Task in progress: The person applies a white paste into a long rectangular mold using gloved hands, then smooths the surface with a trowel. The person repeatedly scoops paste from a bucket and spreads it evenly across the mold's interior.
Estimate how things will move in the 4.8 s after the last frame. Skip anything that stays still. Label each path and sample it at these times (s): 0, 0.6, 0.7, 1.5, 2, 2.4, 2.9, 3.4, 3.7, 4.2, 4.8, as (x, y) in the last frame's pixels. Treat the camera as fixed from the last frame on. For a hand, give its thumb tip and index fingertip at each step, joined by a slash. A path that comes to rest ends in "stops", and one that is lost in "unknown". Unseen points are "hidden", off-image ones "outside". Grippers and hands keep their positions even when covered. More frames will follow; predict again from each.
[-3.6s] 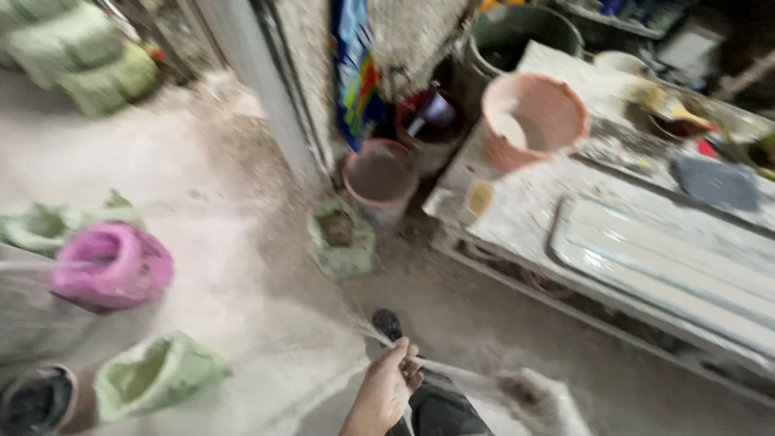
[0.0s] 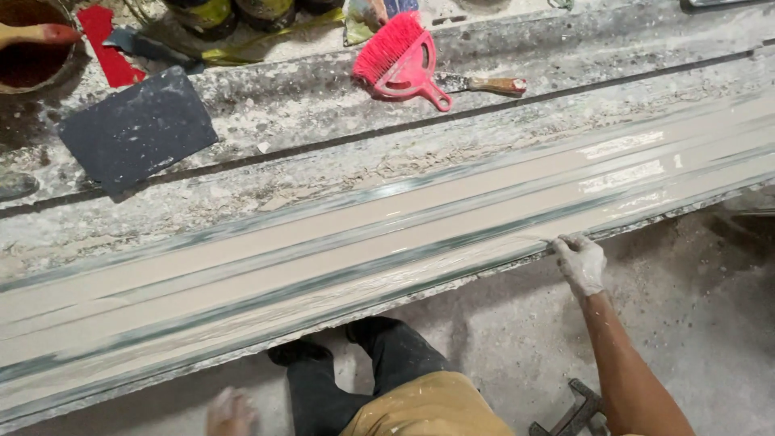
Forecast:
bundle of long white fiber strands: (387, 288) (519, 245) (528, 231) (529, 220) (616, 222) (607, 232) (604, 229) (600, 226) (600, 233) (672, 221) (706, 202)
left hand: (273, 396)/(247, 388) (593, 291)/(563, 255) (579, 269)/(568, 252) (527, 203)/(527, 203) (583, 225)/(576, 225) (612, 232)/(609, 229) (655, 216)/(645, 214) (695, 195)/(690, 200) (731, 220)/(713, 226) (728, 185)/(720, 181) (724, 190)/(728, 181)
right hand: (551, 244)/(558, 243) (574, 232)/(577, 231) (572, 220)/(575, 224) (717, 238)/(733, 241) outside outside/(757, 178) outside/(761, 177) (768, 175)/(752, 173) (759, 179)/(747, 177) (746, 179)/(739, 174) (745, 172)/(755, 164)

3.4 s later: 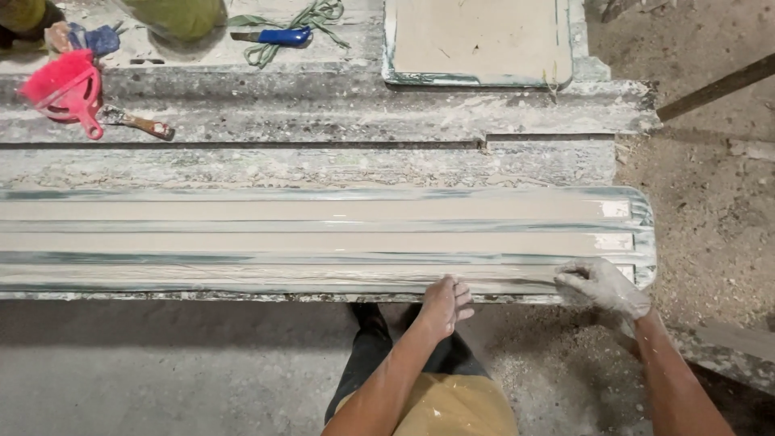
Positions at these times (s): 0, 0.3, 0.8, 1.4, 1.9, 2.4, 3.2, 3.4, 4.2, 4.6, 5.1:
bundle of long white fiber strands: (303, 275) (308, 283) (352, 296) (381, 284) (377, 271) (464, 249) (442, 266) (443, 260) (374, 269) (374, 274) (364, 275)
left hand: (449, 277)/(462, 283) (469, 319)/(469, 322) (487, 277)/(489, 270) (493, 282)/(507, 273) (549, 263)/(564, 251) (570, 250)/(564, 240) (625, 234)/(631, 222) (607, 225)/(610, 217) (549, 274)/(555, 267) (549, 278)/(560, 267) (524, 280)/(529, 272)
right hand: (561, 280)/(559, 274) (557, 283)/(558, 278) (557, 279)/(562, 273) (559, 272)/(577, 264) (603, 314)/(614, 317) (564, 287)/(567, 286) (564, 246)/(585, 264) (580, 240)/(579, 257) (575, 285)/(576, 286) (549, 271)/(545, 276) (544, 274)/(531, 286)

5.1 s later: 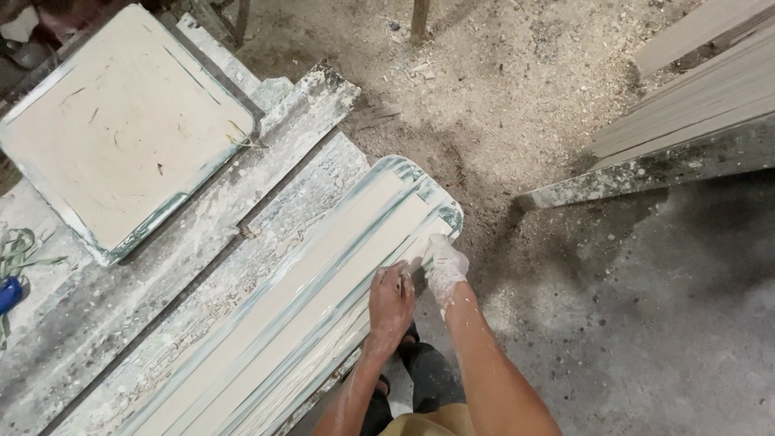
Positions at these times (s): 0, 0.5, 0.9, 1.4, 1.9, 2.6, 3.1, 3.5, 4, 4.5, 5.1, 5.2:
bundle of long white fiber strands: (321, 351) (241, 432) stops
left hand: (403, 274)/(405, 261) (409, 289)/(399, 266) (391, 334)/(377, 309) (376, 379)/(353, 355) (319, 407)/(287, 397) (308, 408)/(287, 390) (311, 411)/(293, 397) (306, 399)/(288, 388) (313, 394)/(295, 382) (313, 386)/(293, 374) (325, 387)/(297, 372) (316, 395)/(285, 383)
right hand: (433, 237)/(435, 252) (437, 268)/(442, 234) (414, 303)/(412, 265) (393, 335)/(390, 293) (351, 392)/(340, 354) (377, 305)/(372, 297) (384, 307)/(378, 301) (377, 289)/(379, 284) (400, 297)/(391, 296) (372, 287)/(383, 285) (388, 280)/(381, 262) (374, 318)/(361, 290)

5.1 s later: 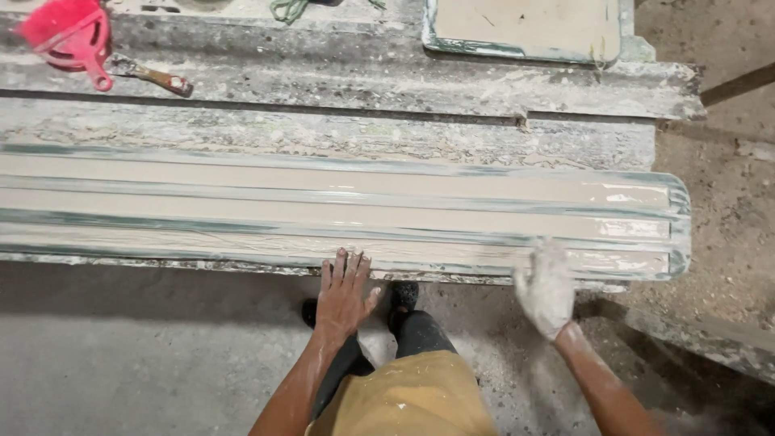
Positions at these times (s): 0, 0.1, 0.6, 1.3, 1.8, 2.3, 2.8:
left hand: (377, 290)/(366, 257) (363, 288)/(352, 256) (250, 281)/(231, 249) (66, 256)/(56, 225) outside outside outside
right hand: (516, 265)/(530, 247) (478, 280)/(496, 251) (312, 293)/(329, 256) (113, 264)/(128, 226) outside outside outside

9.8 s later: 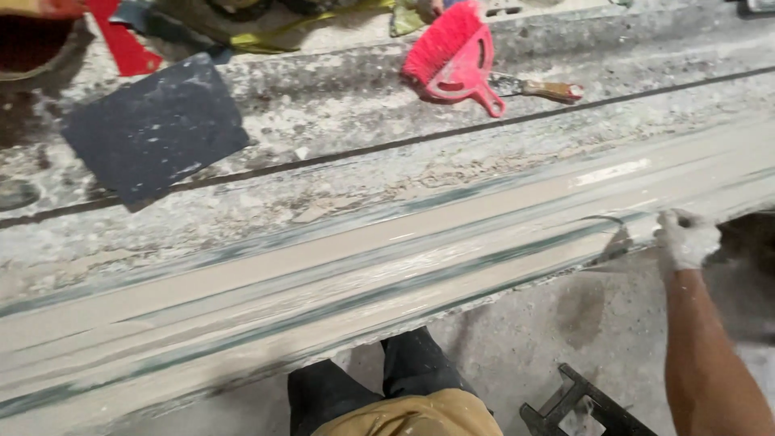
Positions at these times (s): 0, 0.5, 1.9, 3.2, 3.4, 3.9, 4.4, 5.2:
bundle of long white fiber strands: (424, 254) (499, 232) (611, 210) (607, 216) (632, 210) (710, 200) (758, 178) (774, 166)
right hand: (670, 219)/(676, 214) (627, 218)/(624, 221) outside outside outside outside outside outside

